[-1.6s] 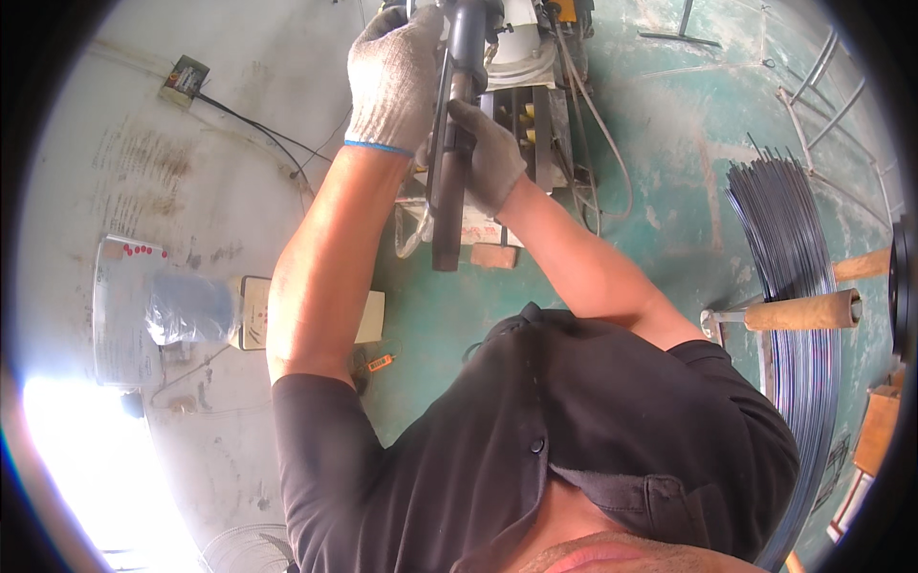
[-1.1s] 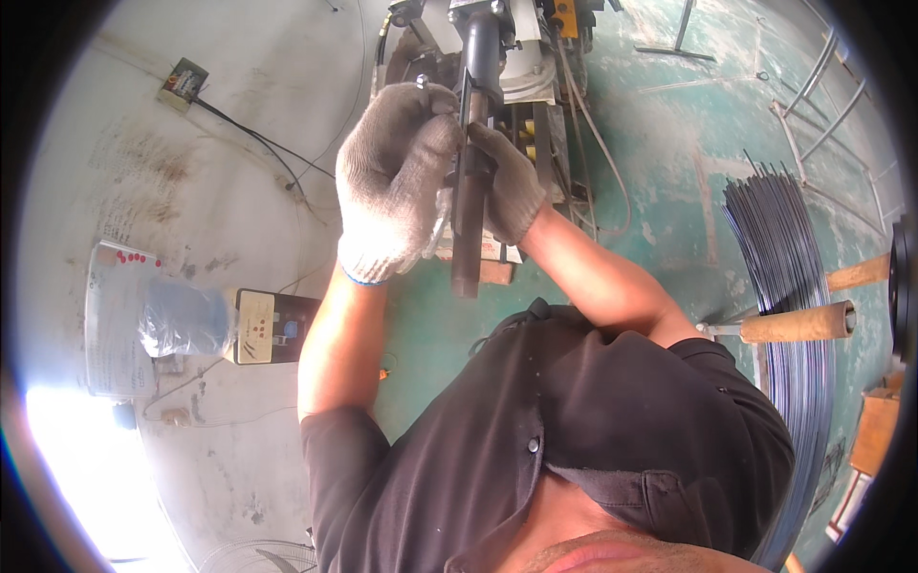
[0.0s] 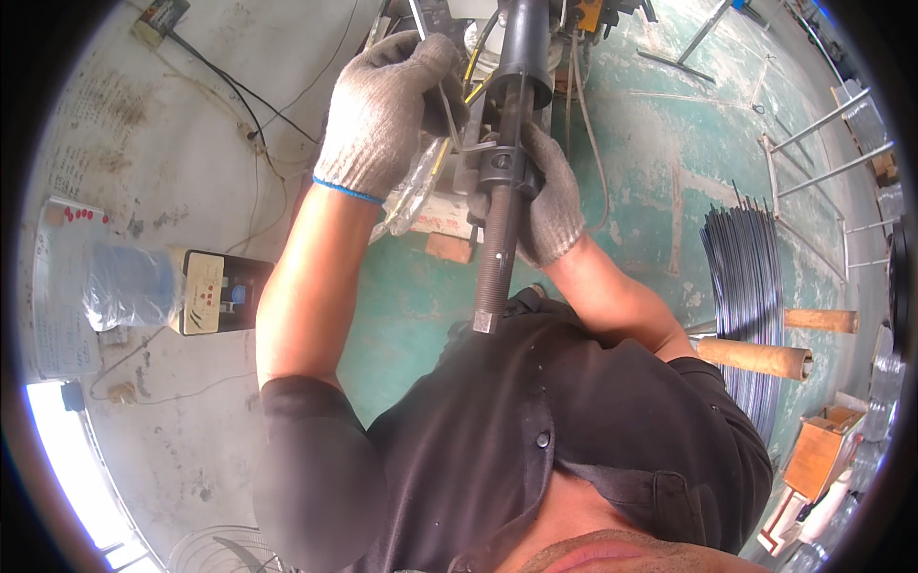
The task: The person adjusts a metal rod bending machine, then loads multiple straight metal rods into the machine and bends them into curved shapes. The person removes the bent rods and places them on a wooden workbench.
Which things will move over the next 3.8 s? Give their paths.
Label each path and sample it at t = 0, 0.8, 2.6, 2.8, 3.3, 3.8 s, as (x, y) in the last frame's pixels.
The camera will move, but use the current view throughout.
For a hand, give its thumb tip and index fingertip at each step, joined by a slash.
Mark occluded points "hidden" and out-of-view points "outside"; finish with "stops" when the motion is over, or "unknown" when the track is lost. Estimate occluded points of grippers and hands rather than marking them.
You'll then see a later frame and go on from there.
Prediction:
metal hex key: (439, 83) (469, 101) hidden hidden hidden (468, 15)
left hand: (443, 43)/(454, 60) (493, 61)/(485, 66) (542, 20)/(560, 11) (553, 6)/outside (557, 1)/outside (511, 44)/(504, 55)
right hand: (530, 126)/(493, 138) (531, 129)/(491, 134) (524, 123)/(486, 133) (507, 121)/(475, 123) (485, 115)/(463, 122) (482, 131)/(454, 136)

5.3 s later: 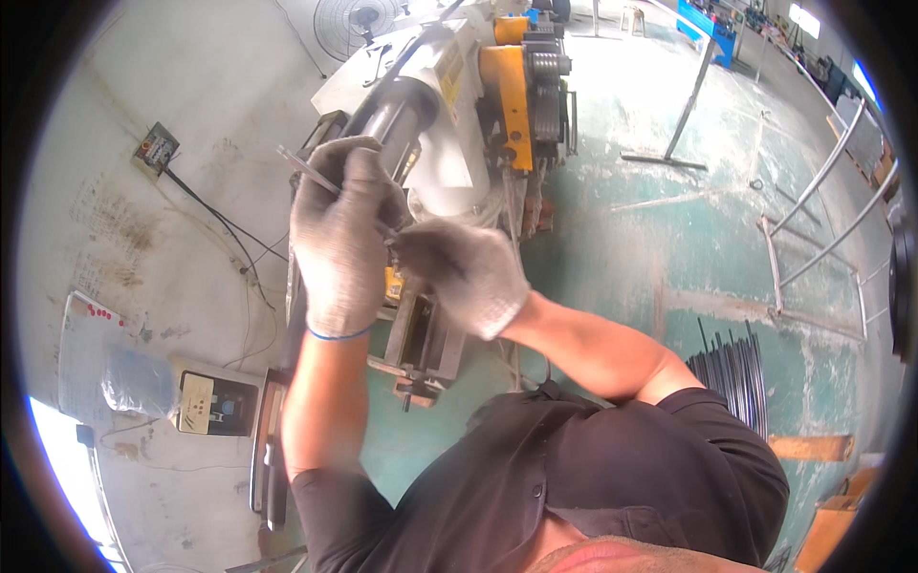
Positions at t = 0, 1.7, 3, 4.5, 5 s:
cart with cardboard-sleeved posts, fully loaded with metal rods: (734, 387) (734, 387) (734, 387) (830, 487) (832, 466)
left hand: (360, 153)/(373, 151) (617, 328)/(614, 332) (778, 407)/(779, 412) (827, 462)/(831, 465) (830, 449)/(834, 452)

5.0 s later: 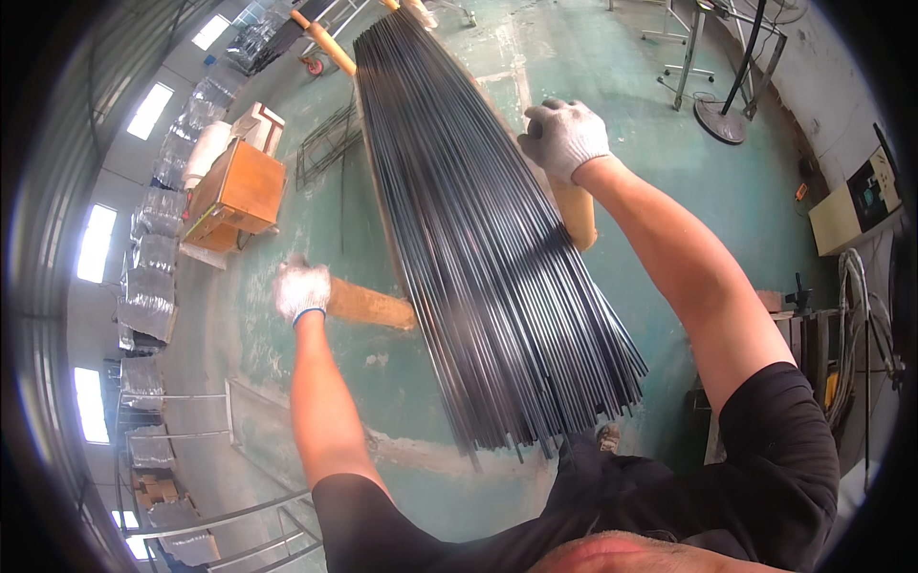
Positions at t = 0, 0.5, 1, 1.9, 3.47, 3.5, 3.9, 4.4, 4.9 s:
cart with cardboard-sleeved posts, fully loaded with metal rods: (456, 186) (444, 187) (432, 173) (410, 144) (396, 124) (397, 121) (393, 105) (385, 85) (380, 67)
left hand: (315, 274)/(305, 269) (314, 268)/(303, 264) (310, 239)/(302, 238) (299, 193)/(296, 195) (296, 146)/(292, 150) (296, 143)/(293, 147) (298, 119)/(294, 122) (297, 96)/(295, 99) (301, 73)/(298, 76)
right hand: (531, 135)/(536, 128) (530, 136)/(533, 121) (515, 109)/(518, 94) (479, 80)/(482, 67) (447, 49)/(452, 40) (446, 47)/(450, 38) (430, 33)/(434, 26) (410, 24)/(413, 18) (400, 14)/(404, 8)

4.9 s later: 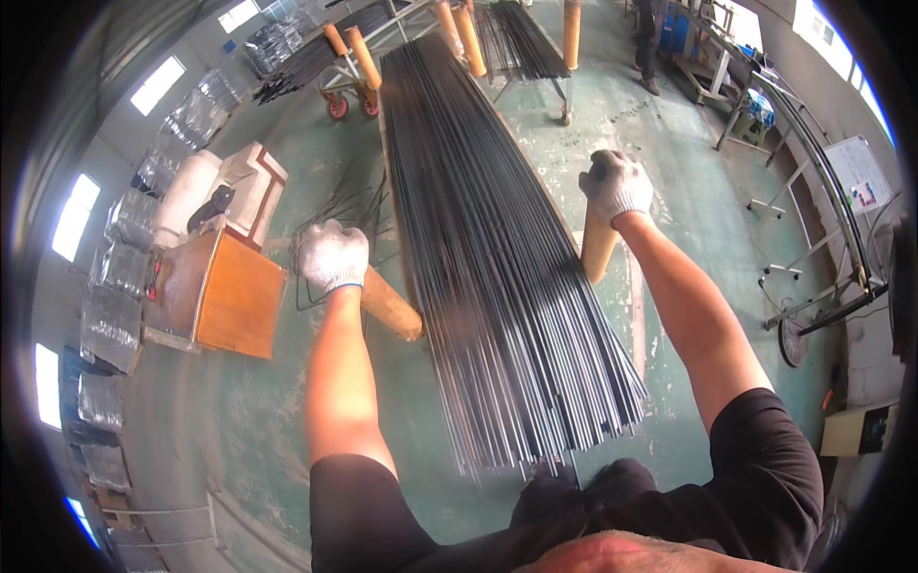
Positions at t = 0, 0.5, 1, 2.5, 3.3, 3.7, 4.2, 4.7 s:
cart with cardboard-sleeved posts, fully loaded with metal rods: (470, 203) (452, 148) (442, 111) (474, 64) (501, 30) stops
left hand: (343, 231)/(334, 235) (341, 164)/(335, 167) (341, 128)/(336, 131) (527, 161)/(524, 160) (589, 143)/(588, 153) (557, 118)/(556, 121) (608, 141)/(605, 146) (631, 150)/(629, 155)
right hand: (588, 175)/(594, 160) (541, 113)/(546, 106) (512, 77)/(513, 72) (513, 72)/(508, 58) (574, 26)/(572, 20) (564, 14)/(562, 11) (561, 20)/(562, 21) (564, 20)/(565, 20)

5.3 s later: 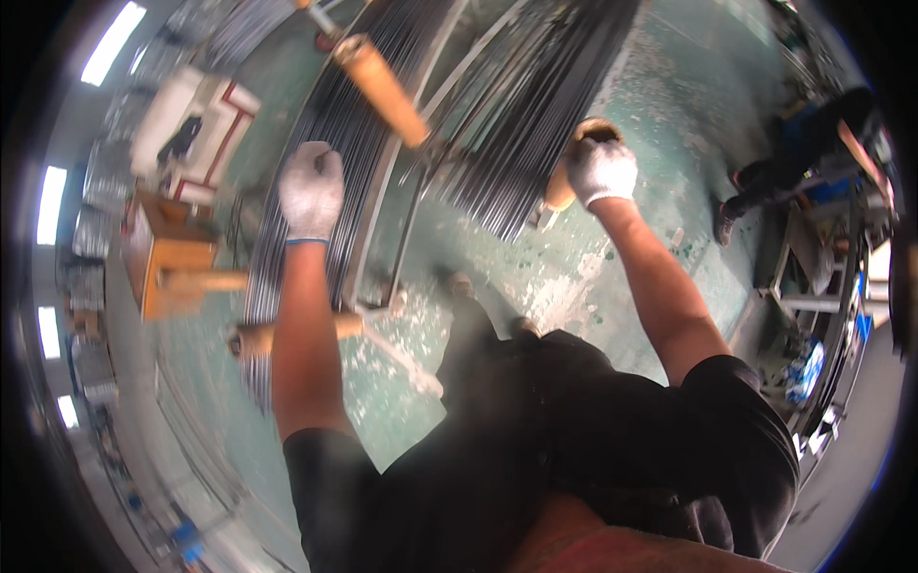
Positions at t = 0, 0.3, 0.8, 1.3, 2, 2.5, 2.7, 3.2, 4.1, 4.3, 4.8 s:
cart with cardboard-sleeved posts, partly loaded with metal rods: (524, 100) (529, 77) (533, 80) (540, 111) (523, 162) (496, 229) (479, 267) (461, 317) (456, 351) (449, 360) (440, 365)
left hand: (330, 154)/(327, 148) (343, 58)/(327, 48) (371, 69)/(359, 70) (387, 93)/(373, 93) (368, 129)/(358, 122) (341, 189)/(337, 180) (328, 223)/(324, 212) (312, 314)/(309, 305) (309, 382)/(304, 366) stops
right hand: (570, 151)/(580, 158) (570, 152)/(584, 163) (581, 140)/(596, 148) (625, 162)/(645, 174) (623, 227)/(633, 238) (602, 311)/(614, 314) (584, 354)/(599, 356) (559, 426)/(580, 419) (538, 483)/(554, 475) (546, 480)/(568, 472) (524, 497)/(543, 492)

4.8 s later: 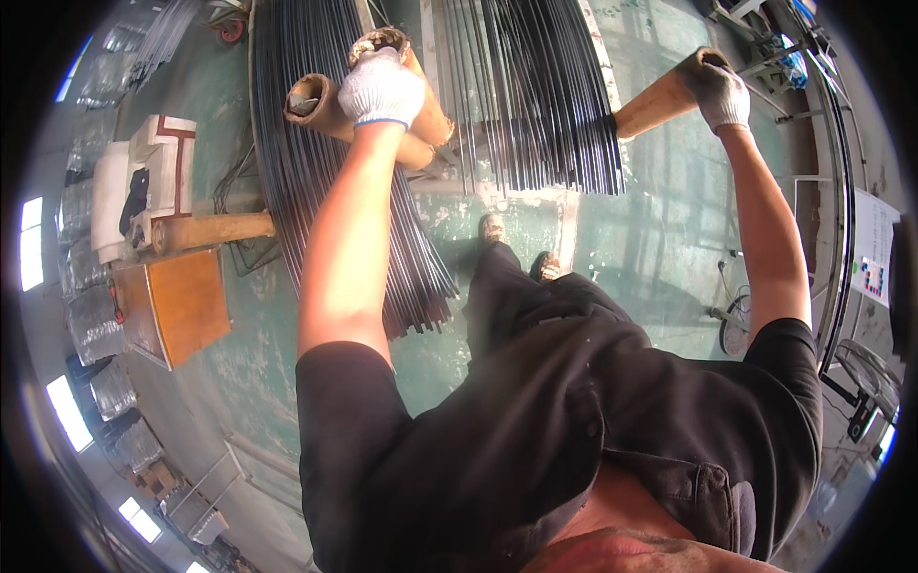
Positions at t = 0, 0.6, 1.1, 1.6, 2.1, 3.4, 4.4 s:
cart with cardboard-sleeved posts, partly loaded with metal rods: (519, 79) (526, 71) (589, 62) (568, 79) (577, 118) (600, 300) (589, 371)
left hand: (400, 66)/(394, 63) (408, 70)/(391, 75) (394, 68)/(371, 72) (388, 74)/(371, 79) (397, 103)/(380, 101) (442, 377)/(431, 370) (449, 476)/(434, 465)
right hand: (690, 66)/(696, 59) (684, 74)/(688, 73) (688, 58)/(700, 58) (679, 57)/(690, 59) (708, 108)/(719, 113) (704, 348)/(714, 351) (612, 400)/(629, 391)

